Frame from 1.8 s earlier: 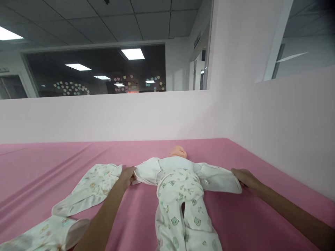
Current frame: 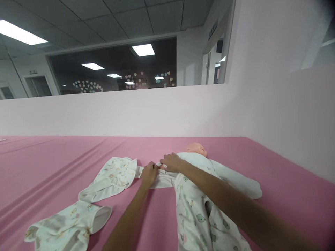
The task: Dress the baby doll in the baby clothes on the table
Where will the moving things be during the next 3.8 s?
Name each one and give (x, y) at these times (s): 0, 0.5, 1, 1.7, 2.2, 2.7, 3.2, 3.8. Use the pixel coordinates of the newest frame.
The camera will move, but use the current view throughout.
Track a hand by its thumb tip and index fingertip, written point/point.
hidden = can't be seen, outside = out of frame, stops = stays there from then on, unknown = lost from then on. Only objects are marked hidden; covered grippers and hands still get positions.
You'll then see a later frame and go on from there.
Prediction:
baby doll: (196, 171) (198, 170) (196, 171) (194, 170) (191, 167) (189, 168) stops
green-print baby shirt: (164, 180) (166, 178) (165, 180) (228, 178) (230, 178) (236, 179) (239, 183) (239, 183)
left hand: (155, 166)/(156, 169) (155, 168)/(156, 169) (161, 168)/(159, 170) (155, 157)/(155, 155) (215, 165)/(215, 166) (213, 166)/(214, 163) (234, 174)/(234, 170) (236, 166)/(232, 161)
right hand: (164, 168)/(162, 165) (168, 164)/(166, 160) (162, 165)/(159, 160) (258, 177)/(265, 185) (254, 177)/(256, 180) (292, 173)/(291, 172) (241, 167)/(241, 169) (258, 173)/(254, 174)

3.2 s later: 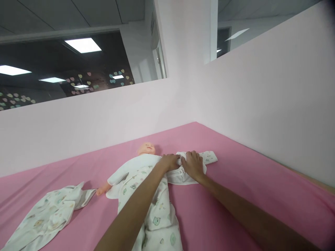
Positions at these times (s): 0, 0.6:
left hand: (179, 166)/(180, 160) (177, 158)/(176, 154)
right hand: (183, 157)/(186, 158) (196, 156)/(195, 158)

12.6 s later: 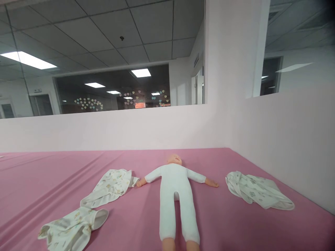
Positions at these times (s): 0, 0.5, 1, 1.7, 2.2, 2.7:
green-print baby pants: hidden hidden (197, 219) (202, 232) (194, 209) (197, 196)

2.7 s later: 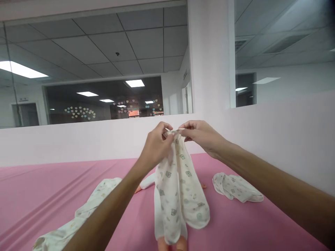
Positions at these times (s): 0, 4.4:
green-print baby pants: (179, 185) (267, 219)
right hand: (180, 133)/(179, 133) (183, 196)/(184, 179)

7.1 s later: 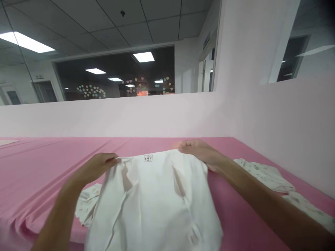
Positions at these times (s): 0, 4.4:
yellow-print baby shirt: (154, 202) (172, 177)
left hand: (121, 161)/(115, 167) (167, 158)/(167, 158)

